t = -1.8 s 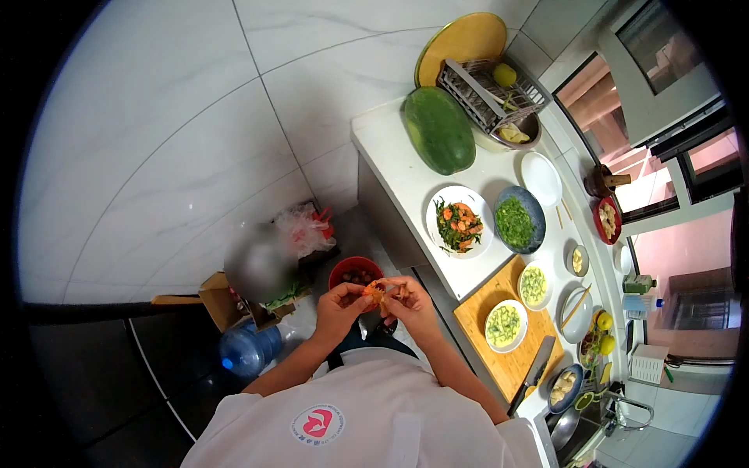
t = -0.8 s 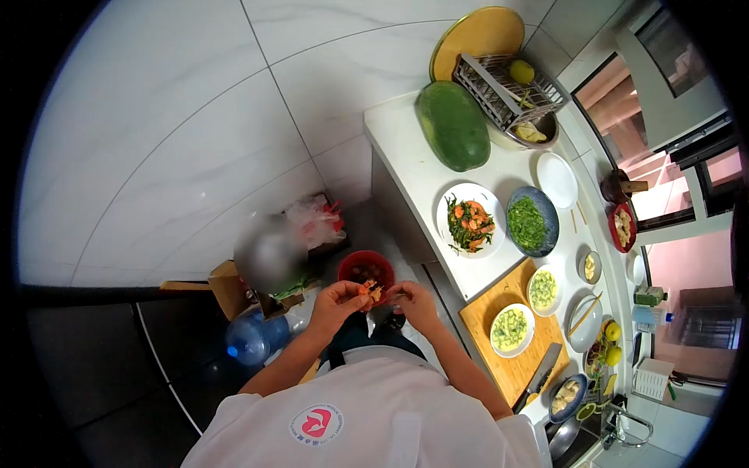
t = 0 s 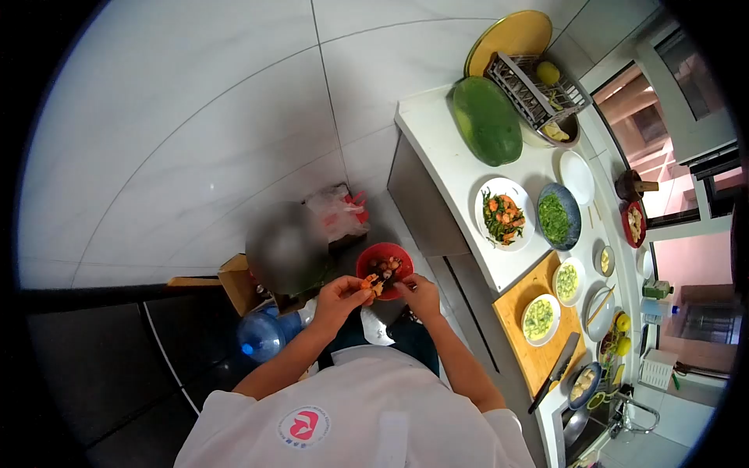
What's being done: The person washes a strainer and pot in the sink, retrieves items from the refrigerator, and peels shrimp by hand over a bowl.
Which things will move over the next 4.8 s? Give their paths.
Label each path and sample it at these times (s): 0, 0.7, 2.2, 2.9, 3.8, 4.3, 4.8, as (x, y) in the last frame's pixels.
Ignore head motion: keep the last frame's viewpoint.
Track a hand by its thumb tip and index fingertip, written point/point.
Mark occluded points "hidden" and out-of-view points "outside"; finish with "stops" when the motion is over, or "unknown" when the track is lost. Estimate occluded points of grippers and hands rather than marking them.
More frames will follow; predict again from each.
orange cooked shrimp: (372, 283) (392, 270) (393, 265) (412, 280) (565, 345) (553, 341) (553, 341)
left hand: (368, 291)/(368, 286) (386, 279)/(385, 273) (386, 266)/(392, 263) (410, 283)/(409, 276) (485, 222)/(490, 217) (496, 211)/(504, 209) (507, 208)/(503, 202)
right hand: (404, 285)/(407, 278) (403, 283)/(398, 286) (419, 286)/(419, 279) (419, 297)/(422, 286) (563, 347)/(561, 350) (568, 361)/(568, 358) (541, 321)/(542, 314)

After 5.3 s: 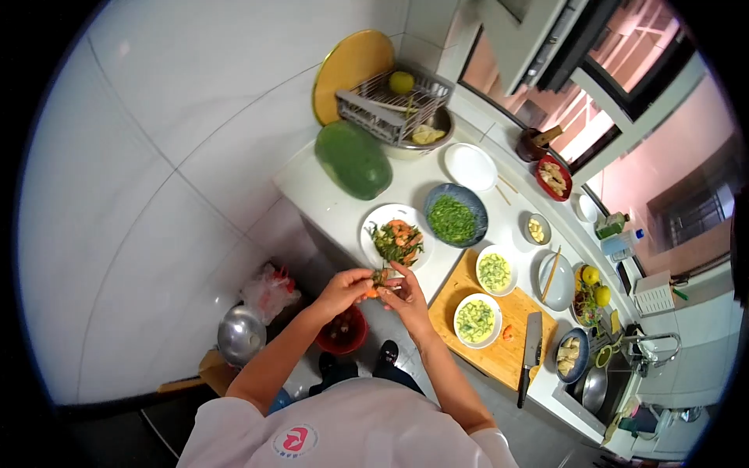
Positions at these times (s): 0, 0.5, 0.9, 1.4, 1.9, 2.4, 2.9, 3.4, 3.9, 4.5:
orange cooked shrimp: (374, 288) (329, 328) (325, 330) (320, 333) (320, 334) (314, 338) (315, 340) (320, 336) (314, 335) (313, 341)
left hand: (371, 281)/(377, 279) (329, 334)/(329, 320) (318, 341)/(319, 327) (311, 342)/(312, 332) (318, 336)/(317, 327) (315, 339)/(311, 326) (315, 342)/(312, 328) (313, 343)/(317, 330) (314, 339)/(309, 324) (314, 345)/(311, 323)
right hand: (383, 290)/(390, 270) (339, 330)/(338, 323) (339, 322)/(339, 317) (335, 331)/(332, 326) (328, 334)/(325, 326) (321, 340)/(316, 334) (321, 339)/(325, 335) (328, 329)/(325, 331) (318, 339)/(315, 329) (321, 346)/(320, 340)

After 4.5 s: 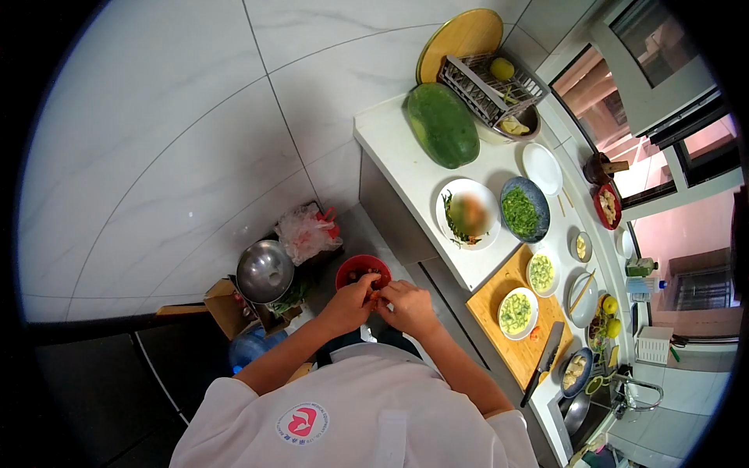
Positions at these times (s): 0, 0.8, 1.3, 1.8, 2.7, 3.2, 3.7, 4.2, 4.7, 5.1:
orange cooked shrimp: (376, 297) (379, 299) (381, 290) (379, 292) (380, 292) (357, 290) (352, 292) (348, 289) (361, 284) (368, 288)
left hand: (374, 301)/(377, 277) (379, 305)/(383, 279) (377, 298)/(386, 284) (378, 296)/(381, 285) (375, 295)/(379, 285) (356, 295)/(360, 287) (345, 296)/(354, 284) (342, 294)/(350, 284) (359, 294)/(362, 284) (363, 293)/(363, 285)
right hand: (383, 304)/(386, 297) (387, 302)/(388, 296) (393, 291)/(388, 291) (385, 299)/(385, 288) (391, 297)/(391, 295) (392, 300)/(390, 298) (377, 301)/(381, 291) (378, 297)/(378, 288) (367, 290)/(364, 291) (373, 289)/(369, 291)

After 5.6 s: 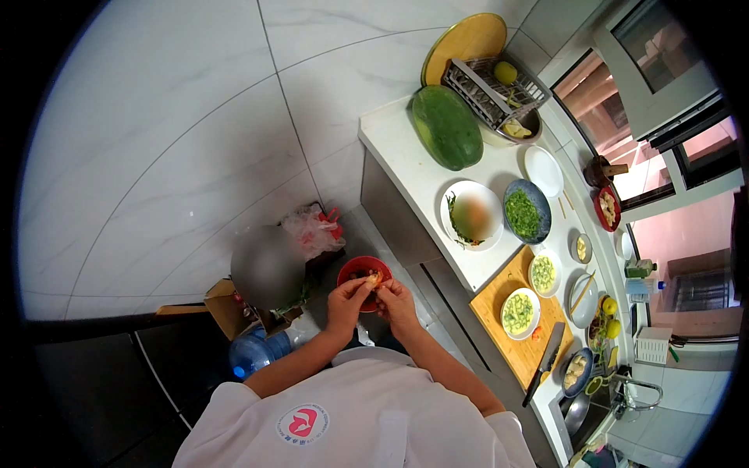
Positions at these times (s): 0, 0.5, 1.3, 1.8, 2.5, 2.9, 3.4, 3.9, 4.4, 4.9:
orange cooked shrimp: (373, 281) (370, 281) (374, 283) (373, 290) (371, 293) (370, 294) (372, 295) (376, 295) (371, 300) (372, 303)
left hand: (369, 286)/(371, 281) (362, 283)/(366, 282) (371, 288)/(373, 286) (367, 290)/(370, 291) (371, 300)/(367, 289) (368, 298)/(367, 289) (371, 301)/(368, 291) (371, 298)/(367, 290) (375, 303)/(370, 294) (373, 305)/(369, 296)
right hand: (379, 288)/(381, 289) (383, 288)/(382, 288) (380, 291)/(381, 290) (387, 289)/(387, 287) (378, 292)/(379, 287) (375, 291)/(376, 290) (376, 294)/(374, 296) (390, 290)/(388, 289) (378, 301)/(383, 295) (381, 305)/(383, 299)

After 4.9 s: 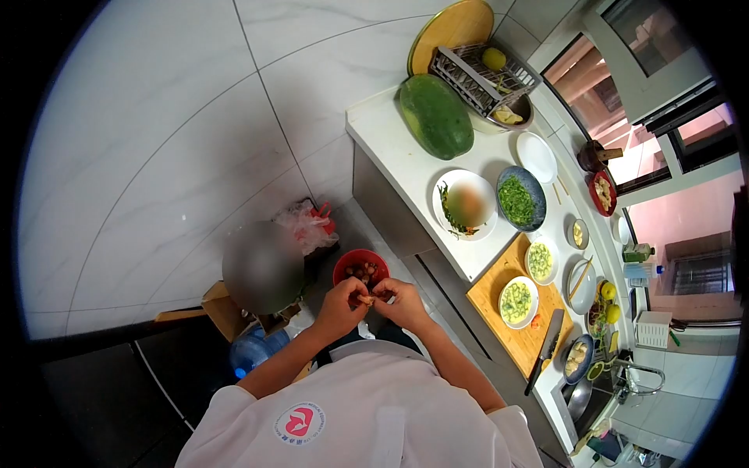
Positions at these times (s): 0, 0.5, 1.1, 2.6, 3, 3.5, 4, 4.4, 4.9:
orange cooked shrimp: (366, 300) (366, 300) (367, 302) (361, 292) (353, 290) (347, 292) (350, 289) (393, 295) (538, 338)
left hand: (367, 302)/(363, 293) (366, 302)/(362, 294) (368, 305)/(365, 297) (356, 291)/(356, 290) (345, 288)/(350, 288) (339, 288)/(343, 291) (348, 287)/(349, 288) (392, 301)/(390, 292) (463, 244)/(461, 237)
right hand: (375, 300)/(378, 295) (384, 293)/(385, 290) (381, 300)/(379, 296) (385, 297)/(385, 292) (384, 291)/(382, 283) (354, 298)/(357, 295) (381, 295)/(379, 295) (403, 300)/(400, 297) (539, 340)/(539, 339)

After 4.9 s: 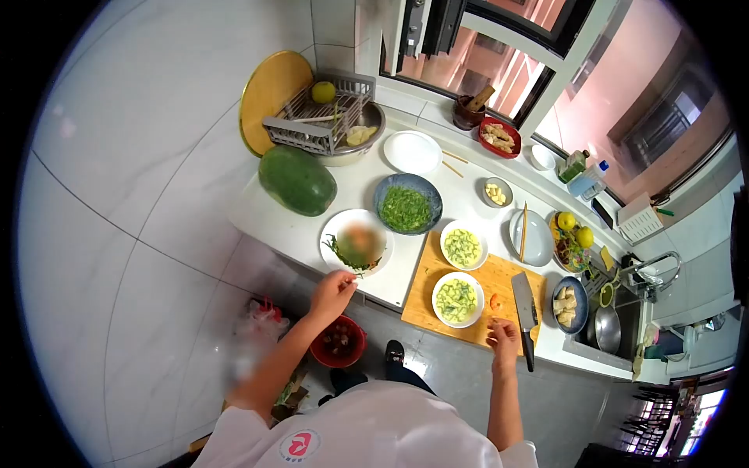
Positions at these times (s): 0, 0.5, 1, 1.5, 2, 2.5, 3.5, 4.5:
orange cooked shrimp: hidden hidden (362, 234) (353, 229) (337, 282) (300, 341) (308, 357) (302, 350)
left hand: (355, 285)/(352, 279) (371, 239)/(371, 238) (355, 245)/(364, 236) (354, 233)/(350, 228) (329, 275)/(330, 276) (292, 340)/(299, 338) (301, 358)/(305, 352) (302, 356)/(303, 349)
right hand: (495, 324)/(496, 323) (519, 320)/(520, 315) (510, 312)/(512, 306) (507, 312)/(508, 304) (378, 309)/(378, 297) (323, 343)/(323, 336) (316, 357)/(312, 350) (309, 351)/(311, 350)

